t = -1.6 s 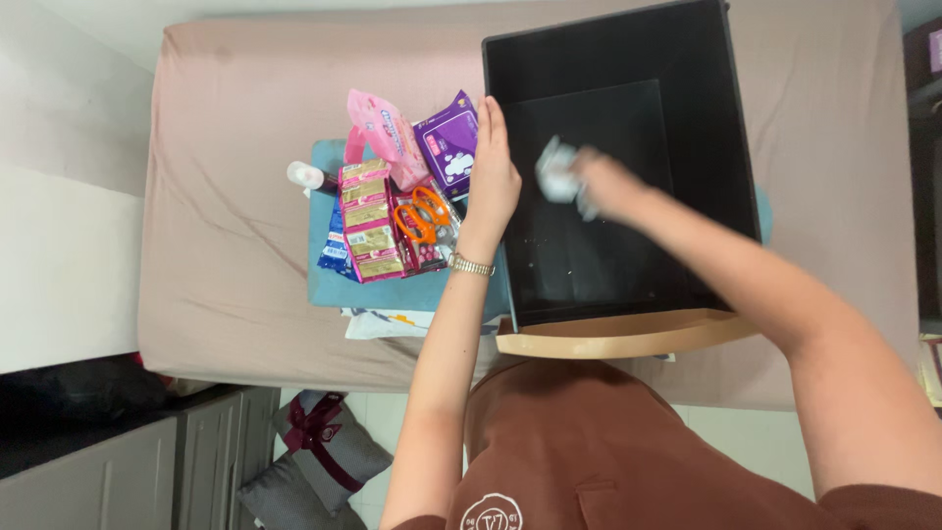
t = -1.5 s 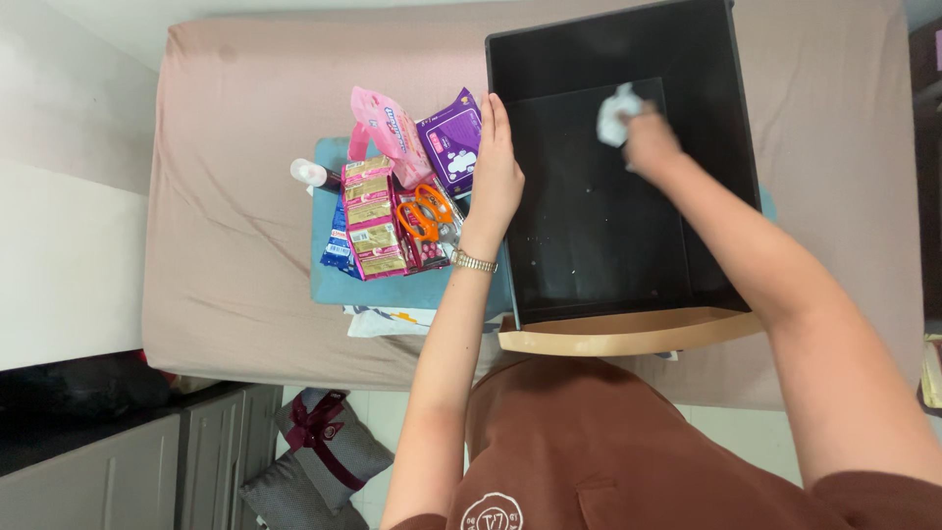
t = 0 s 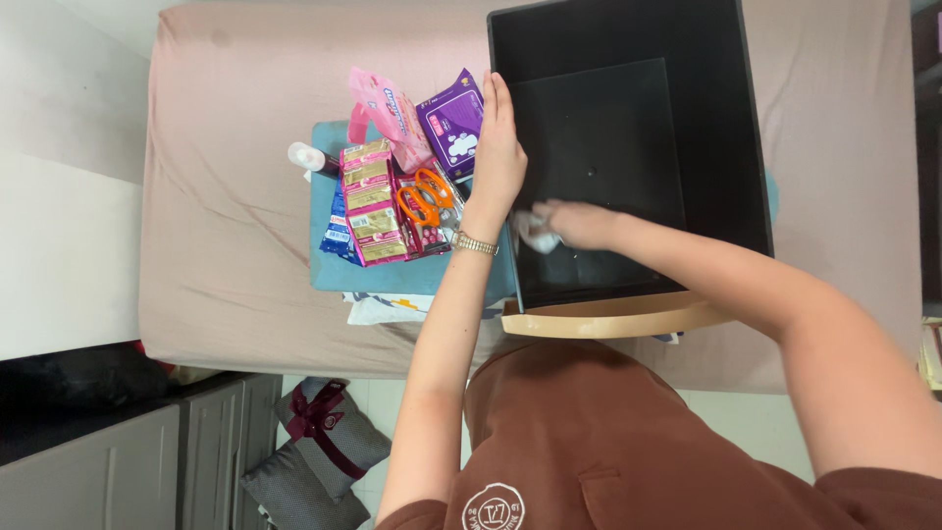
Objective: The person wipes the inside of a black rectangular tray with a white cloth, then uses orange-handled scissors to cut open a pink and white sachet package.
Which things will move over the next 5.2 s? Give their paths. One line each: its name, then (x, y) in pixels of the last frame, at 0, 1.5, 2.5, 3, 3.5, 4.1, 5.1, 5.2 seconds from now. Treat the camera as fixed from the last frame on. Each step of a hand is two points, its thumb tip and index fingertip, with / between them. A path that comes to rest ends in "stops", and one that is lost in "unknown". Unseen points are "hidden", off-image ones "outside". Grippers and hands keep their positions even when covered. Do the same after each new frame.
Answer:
white cloth: (537, 228) (586, 264) (609, 214) (560, 208) (627, 150) (637, 104) (589, 120) (575, 131)
right hand: (557, 230)/(523, 233) (574, 263)/(577, 244) (612, 226)/(599, 193) (566, 210)/(549, 181) (621, 156)/(637, 128) (631, 137)/(635, 84) (587, 145)/(555, 98) (576, 154)/(540, 114)

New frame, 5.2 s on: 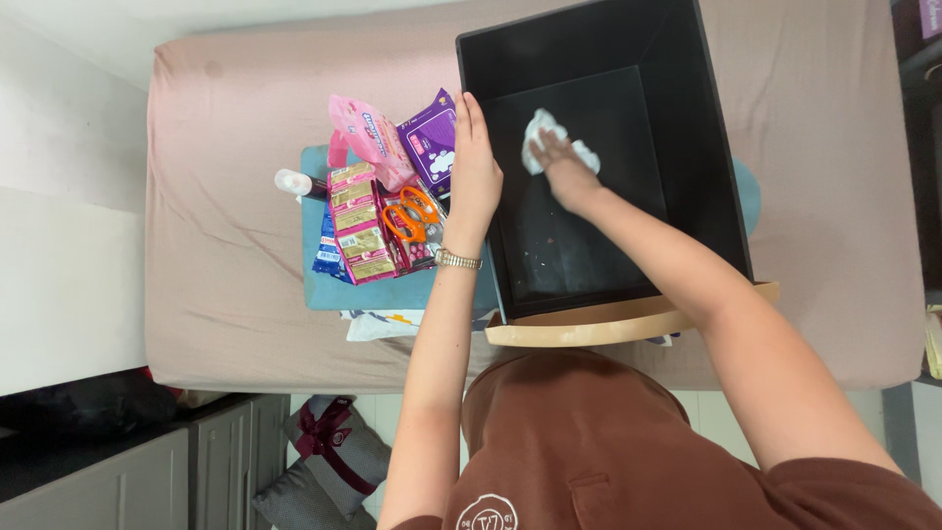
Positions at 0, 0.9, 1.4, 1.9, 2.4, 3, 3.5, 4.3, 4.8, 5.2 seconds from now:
white cloth: (552, 143) (626, 106) (615, 90) (543, 135) (692, 28) (668, 51) (652, 71) (627, 92) (540, 128) (592, 51)
right hand: (554, 165)/(517, 128) (595, 126)/(621, 72) (607, 122)/(594, 51) (557, 148)/(521, 122) (655, 39)/outside (641, 82)/(660, 39) (625, 97)/(641, 68) (603, 92)/(595, 36) (534, 140)/(499, 113) (609, 61)/(586, 28)

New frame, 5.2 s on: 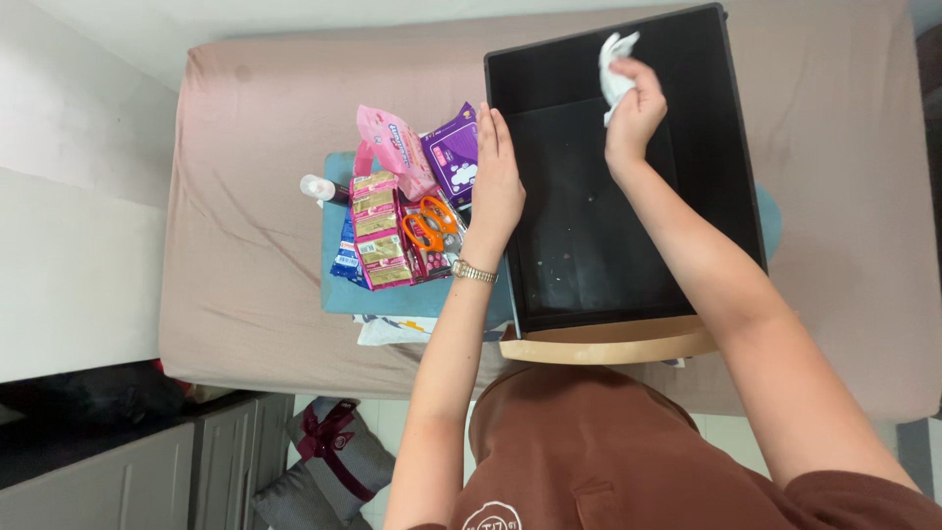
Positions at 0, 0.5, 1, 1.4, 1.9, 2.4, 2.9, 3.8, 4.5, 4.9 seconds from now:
white cloth: (617, 71) (616, 44) (509, 54) (498, 53) (506, 81) (511, 101) (520, 143) (638, 116) (531, 141) (538, 209)
right hand: (632, 82)/(613, 48) (581, 59)/outside (500, 107)/(494, 47) (492, 105)/(484, 58) (501, 106)/(484, 70) (496, 116)/(483, 82) (512, 160)/(505, 157) (595, 133)/(610, 86) (511, 160)/(496, 131) (549, 223)/(513, 219)

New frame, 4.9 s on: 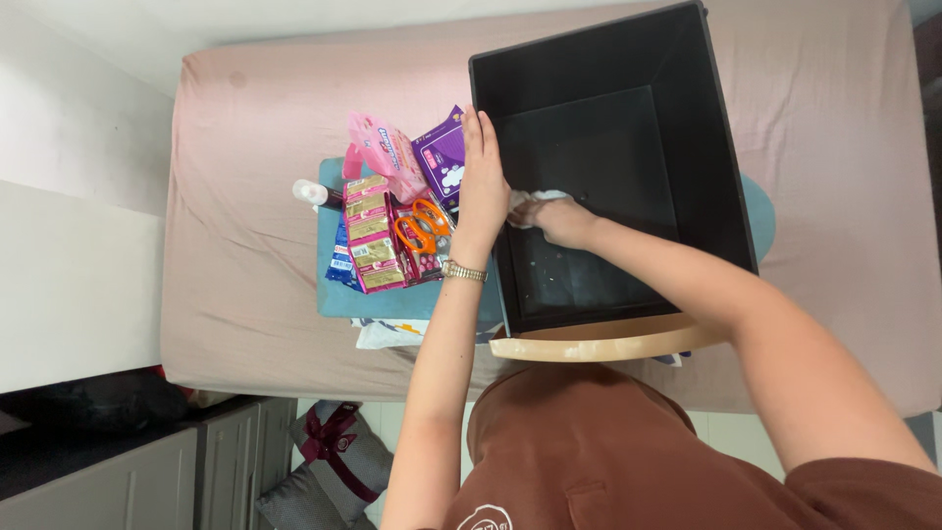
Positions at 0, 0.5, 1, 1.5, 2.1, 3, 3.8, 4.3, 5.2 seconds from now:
black drawer tray with wooden front: (609, 183) (607, 182) (608, 181) (604, 180) (609, 180) (602, 186) (618, 172) (631, 146) (671, 97)
white cloth: (531, 206) (604, 114) (525, 212) (625, 118) (570, 120) (599, 161) (695, 133) (738, 102) (769, 108)
left hand: (487, 176)/(480, 109) (485, 173)/(481, 110) (487, 175)/(480, 109) (485, 172)/(479, 111) (488, 176)/(482, 111) (495, 173)/(458, 135) (493, 180)/(489, 151) (497, 89)/(495, 43) (565, 182)/(478, 146)
right hand: (543, 220)/(507, 217) (615, 139)/(596, 105) (536, 223)/(503, 202) (611, 150)/(622, 121) (553, 146)/(539, 100) (617, 161)/(596, 145) (704, 117)/(712, 108) (768, 88)/(768, 87) (801, 106)/(802, 104)

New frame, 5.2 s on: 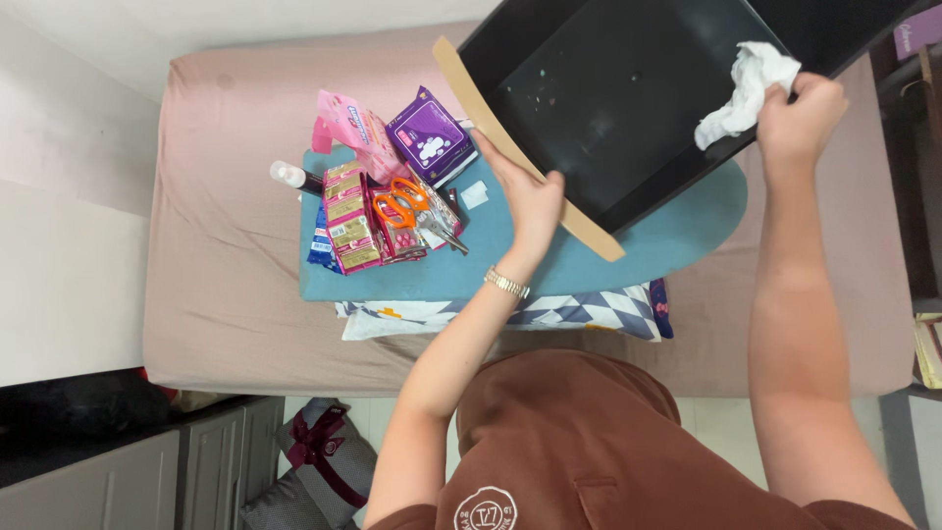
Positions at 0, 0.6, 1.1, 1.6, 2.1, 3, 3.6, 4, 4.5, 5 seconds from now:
black drawer tray with wooden front: (655, 81) (663, 84) (673, 103) (665, 99) (657, 94) (673, 102) (674, 104) (683, 109) (687, 111) (674, 112)
white cloth: (748, 91) (705, 136) (743, 28) (718, 31) (727, 22) (575, 81) (613, 53) (559, 66) (569, 51) (553, 171)
left hand: (557, 165)/(472, 132) (498, 150)/(447, 90) (497, 154)/(458, 82) (493, 157)/(455, 89) (484, 167)/(448, 95) (501, 167)/(468, 96) stops
right hand: (777, 88)/(777, 87) (740, 127)/(743, 127) (772, 25)/(769, 18) (676, 55)/outside (693, 48)/outside (602, 105)/(573, 59) (607, 78)/(599, 11) (551, 95)/(522, 54) (569, 75)/(535, 34) (565, 183)/(527, 184)

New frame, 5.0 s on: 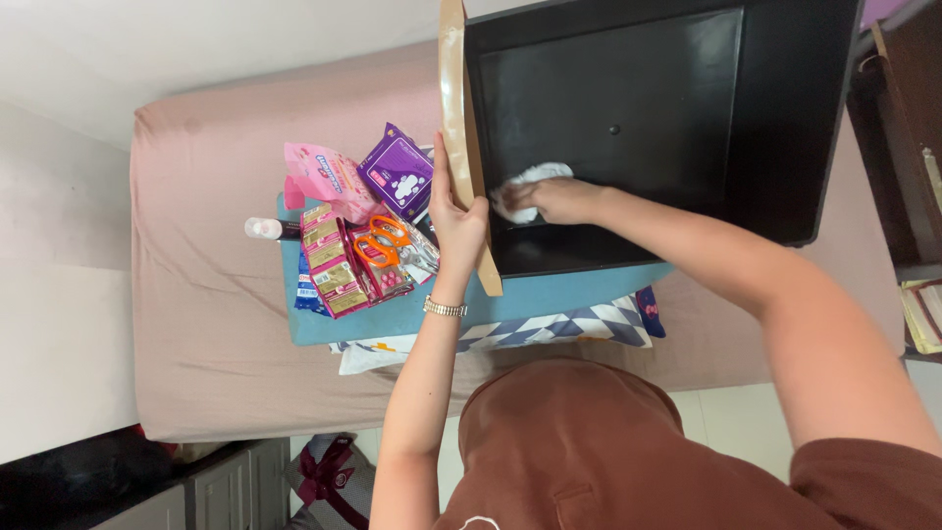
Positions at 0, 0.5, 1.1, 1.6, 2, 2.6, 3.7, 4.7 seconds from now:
black drawer tray with wooden front: (643, 131) (646, 131) (652, 119) (670, 108) (648, 84) (641, 78) (625, 65) (609, 33)
white cloth: (530, 191) (679, 105) (863, 77) hidden hidden hidden (906, 22) (524, 103)
left hand: (478, 202)/(435, 132) (479, 201)/(435, 131) (475, 189)/(430, 115) (467, 167)/(439, 121) (463, 164)/(442, 160) (452, 157)/(423, 143) (409, 120)/(393, 110) (423, 85)/(387, 63)
right hand: (543, 202)/(505, 207) (668, 118)/(660, 83) (856, 71)/(854, 81) (917, 70)/(905, 51) outside/(925, 54) outside/(939, 46) (904, 24)/outside (514, 118)/(482, 113)

